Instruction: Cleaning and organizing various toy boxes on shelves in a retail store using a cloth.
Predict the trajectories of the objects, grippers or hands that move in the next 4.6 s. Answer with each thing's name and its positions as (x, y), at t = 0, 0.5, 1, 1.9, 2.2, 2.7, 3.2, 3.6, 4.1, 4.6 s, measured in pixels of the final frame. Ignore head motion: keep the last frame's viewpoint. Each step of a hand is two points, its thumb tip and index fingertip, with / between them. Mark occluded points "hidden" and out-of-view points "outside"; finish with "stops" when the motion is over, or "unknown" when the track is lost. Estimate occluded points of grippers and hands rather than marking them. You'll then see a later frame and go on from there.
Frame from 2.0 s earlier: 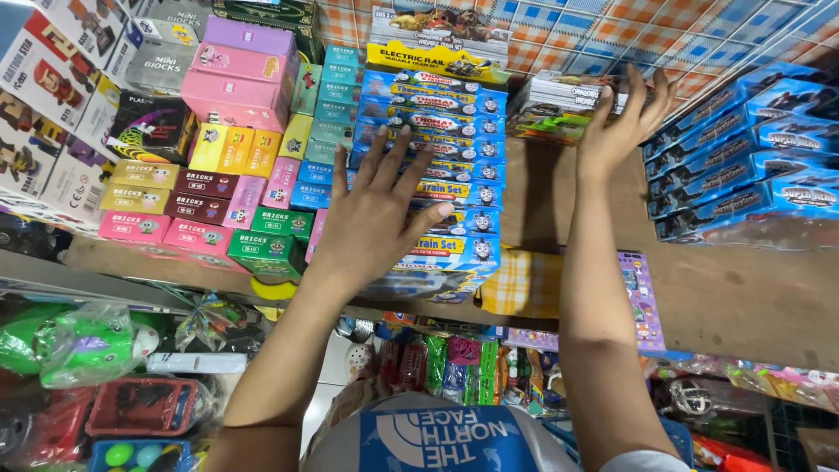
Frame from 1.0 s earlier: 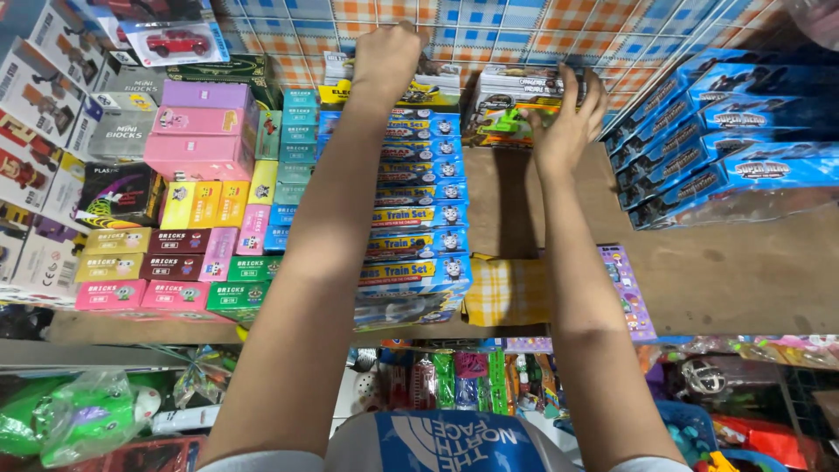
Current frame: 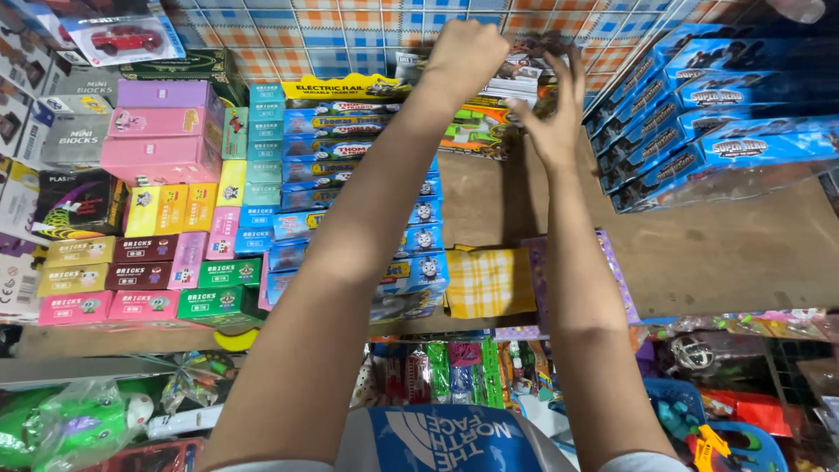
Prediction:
white train set box with green train: (480, 110) (524, 106) (500, 112) (493, 126) (562, 93) stops
yellow Electric Rail Train Hero box: (343, 89) (343, 89) (343, 89) (388, 83) (407, 94) (475, 122) (523, 120) (512, 116) (504, 118) (505, 120)
left hand: (485, 51)/(486, 53) (478, 45)/(496, 6) (413, 61)/(423, 49) (362, 59)/(382, 44) (397, 44)/(413, 35) (465, 55)/(490, 32) (474, 80)/(484, 32) (468, 75)/(451, 25) (389, 86)/(402, 43) (279, 106)/(284, 89)
right hand: (502, 103)/(544, 55) (553, 105)/(591, 69) (542, 103)/(569, 84) (522, 120)/(580, 88) (518, 130)/(542, 82) (564, 102)/(553, 81) (542, 122)/(583, 90) (540, 119)/(562, 96) (537, 124)/(589, 104) (493, 138)/(493, 121)

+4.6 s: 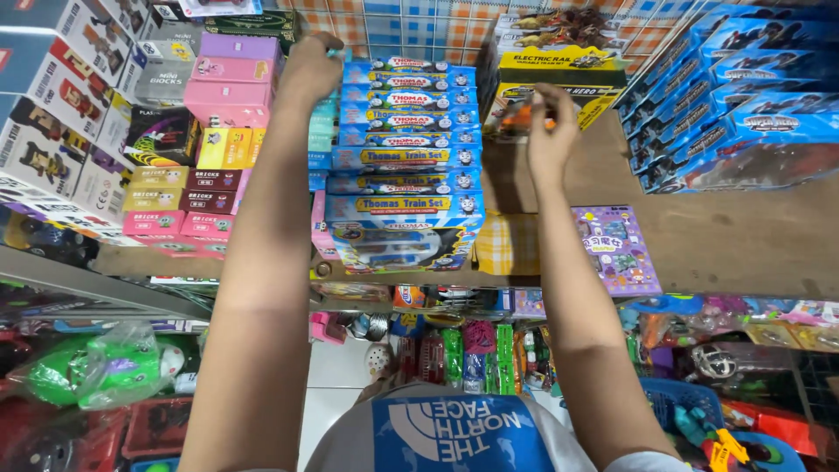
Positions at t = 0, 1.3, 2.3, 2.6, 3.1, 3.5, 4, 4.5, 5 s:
yellow Electric Rail Train Hero box: (553, 87) (558, 93) (559, 101) (564, 103) (585, 73) stops
blue Thomas Train Set box: (404, 226) (404, 226) (419, 245) (434, 266) (620, 160) (570, 122) (572, 115) (575, 121) (581, 120)
left hand: (334, 62)/(339, 47) (347, 202)/(345, 172) (397, 253)/(370, 212) (409, 286)/(385, 252) (604, 162)/(590, 127) (543, 106)/(542, 80) (516, 108)/(482, 83) (514, 110)/(487, 95) (510, 104)/(491, 91)
right hand: (539, 104)/(540, 88) (544, 124)/(562, 84) (567, 136)/(581, 97) (573, 138)/(586, 102) (721, 132)/(639, 108) (572, 160)/(599, 113) (578, 161)/(622, 106) (589, 159)/(628, 107) (581, 170)/(621, 120)

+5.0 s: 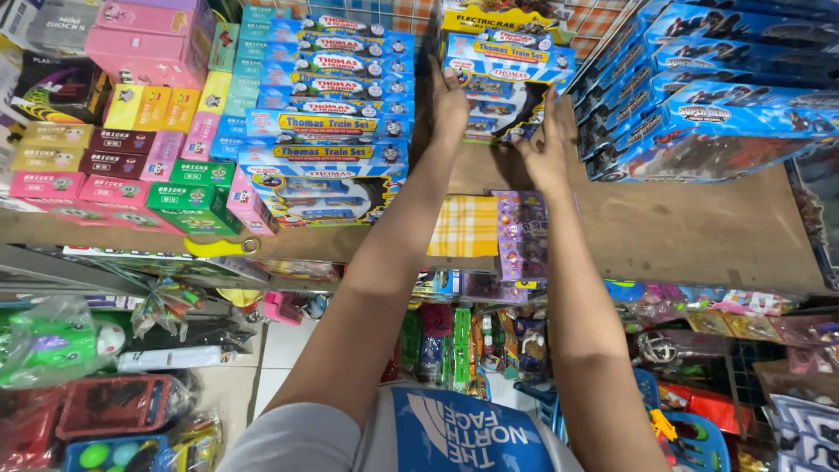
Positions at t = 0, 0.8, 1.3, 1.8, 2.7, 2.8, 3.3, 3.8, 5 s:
blue Thomas Train Set box: (505, 84) (505, 93) (511, 54) stops
blue Thomas Train Set box: (323, 178) (323, 178) (315, 180) (450, 152) (508, 104) (508, 104) (509, 109) (504, 100) (504, 102)
left hand: (447, 71)/(430, 57) (488, 80)/(467, 34) (265, 180)/(232, 152) (404, 194)/(361, 133) (476, 131)/(446, 72) (479, 134)/(446, 75) (481, 138)/(447, 78) (484, 123)/(441, 65) (490, 135)/(447, 70)
right hand: (515, 141)/(552, 90) (518, 155)/(540, 112) (390, 198)/(405, 168) (520, 179)/(542, 161) (546, 122)/(577, 98) (544, 125)/(580, 100) (535, 136)/(578, 105) (520, 131)/(564, 90) (554, 112)/(568, 101)

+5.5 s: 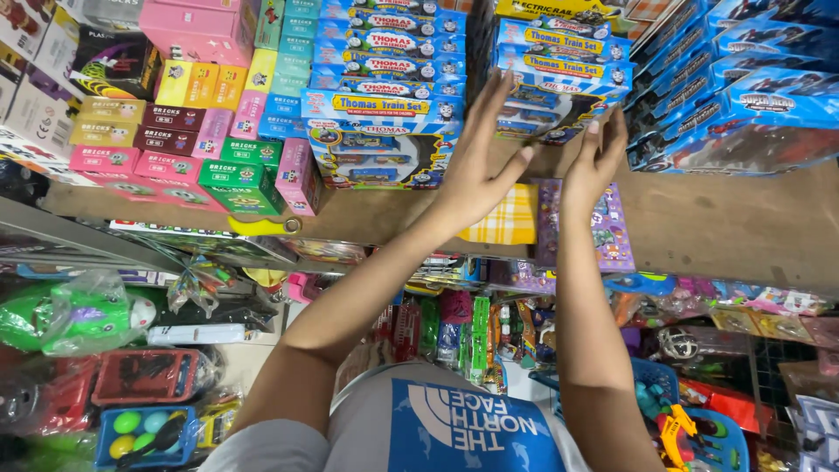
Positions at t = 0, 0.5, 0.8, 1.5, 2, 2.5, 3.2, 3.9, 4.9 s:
blue Thomas Train Set box: (556, 94) (576, 78) stops
blue Thomas Train Set box: (381, 136) (384, 137) (413, 144) (596, 126) (576, 115) (584, 109) stops
blue Thomas Train Set box: (388, 71) (388, 71) (388, 71) (388, 71) (388, 71) (388, 71) (452, 130) (578, 151) (580, 100)
flat purple cartoon box: (587, 226) (587, 226) (587, 226) (587, 226) (587, 226) (587, 226) (587, 226) (587, 226) (552, 250)
left hand: (529, 152)/(512, 79) (339, 147)/(290, 103) (394, 184)/(335, 130) (565, 176)/(537, 98) (544, 152)/(520, 84) (499, 168)/(496, 113) (427, 172)/(368, 120) (524, 202)/(512, 144) (501, 269)/(472, 224)
right hand: (594, 129)/(615, 112) (448, 163)/(468, 133) (460, 161)/(494, 141) (651, 147)/(664, 123) (616, 135)/(636, 116) (609, 144)/(663, 129) (494, 163)/(529, 133) (636, 222)/(653, 198) (625, 303)/(639, 296)

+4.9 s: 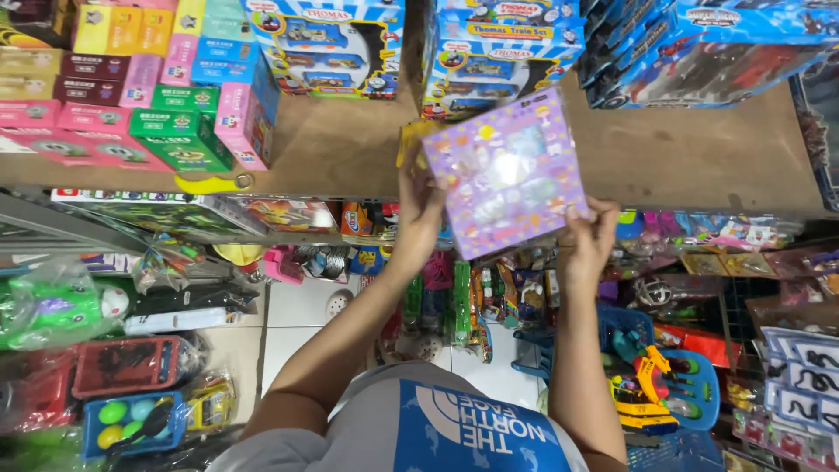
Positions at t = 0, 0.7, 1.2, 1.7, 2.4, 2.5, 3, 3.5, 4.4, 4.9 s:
blue Thomas Train Set box: (328, 45) (328, 45) (326, 16) (418, 37) (488, 59) (489, 64) (502, 78) (505, 64) (499, 55) (450, 9)
flat purple cartoon box: (506, 173) (335, 159) stops
yellow plaid cloth: (413, 139) (409, 123) (420, 125) (420, 125) (455, 152) (452, 158) (491, 185) (483, 169) stops
left hand: (444, 180)/(412, 141) (280, 113)/(253, 55) (257, 29)/outside (333, 64)/outside (420, 92)/(434, 30) (423, 97)/(435, 31) (461, 117)/(447, 44) (468, 99)/(449, 40) (461, 107)/(448, 33) (440, 102)/(416, 30)
right hand: (577, 212)/(591, 205) (381, 119)/(386, 97) (341, 52)/outside (441, 80)/(491, 9) (474, 148)/(505, 136) (479, 158)/(496, 148) (527, 164)/(547, 135) (523, 131)/(553, 94) (519, 120)/(554, 91) (516, 116)/(560, 70)

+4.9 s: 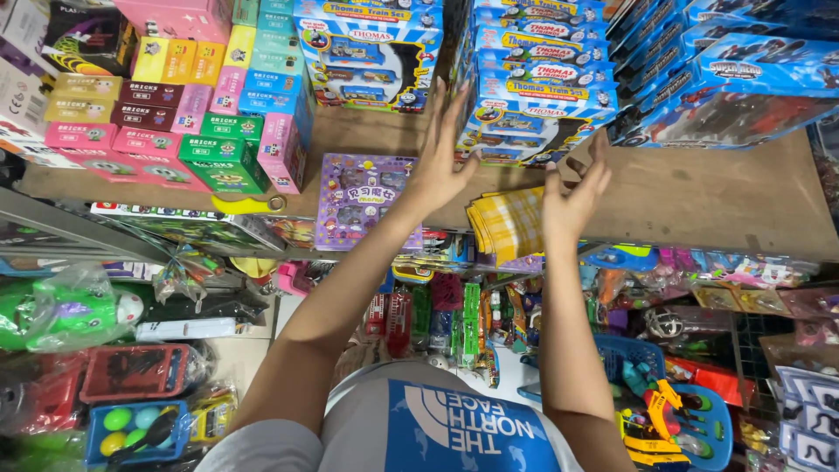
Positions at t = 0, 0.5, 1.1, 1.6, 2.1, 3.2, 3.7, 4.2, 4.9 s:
blue Thomas Train Set box: (370, 58) (356, 56) (365, 50) (536, 132) (545, 126) stops
blue Thomas Train Set box: outside outside outside outside outside hidden (536, 173) (529, 166) (540, 163)
yellow plaid cloth: (511, 224) (511, 224) (511, 224) (511, 224) (511, 224) (511, 224) (518, 229) (514, 228) (535, 227)
left hand: (478, 153)/(464, 90) (318, 58)/outside outside (496, 148)/(476, 83) (473, 131)/(453, 69) unknown
right hand: (552, 171)/(600, 134) (394, 108)/(436, 55) (413, 123)/(477, 49) (578, 159)/(617, 123) (563, 166)/(623, 134) (563, 205)/(582, 183) (568, 237)/(579, 213) (538, 251)/(532, 227) (553, 251)/(560, 227)

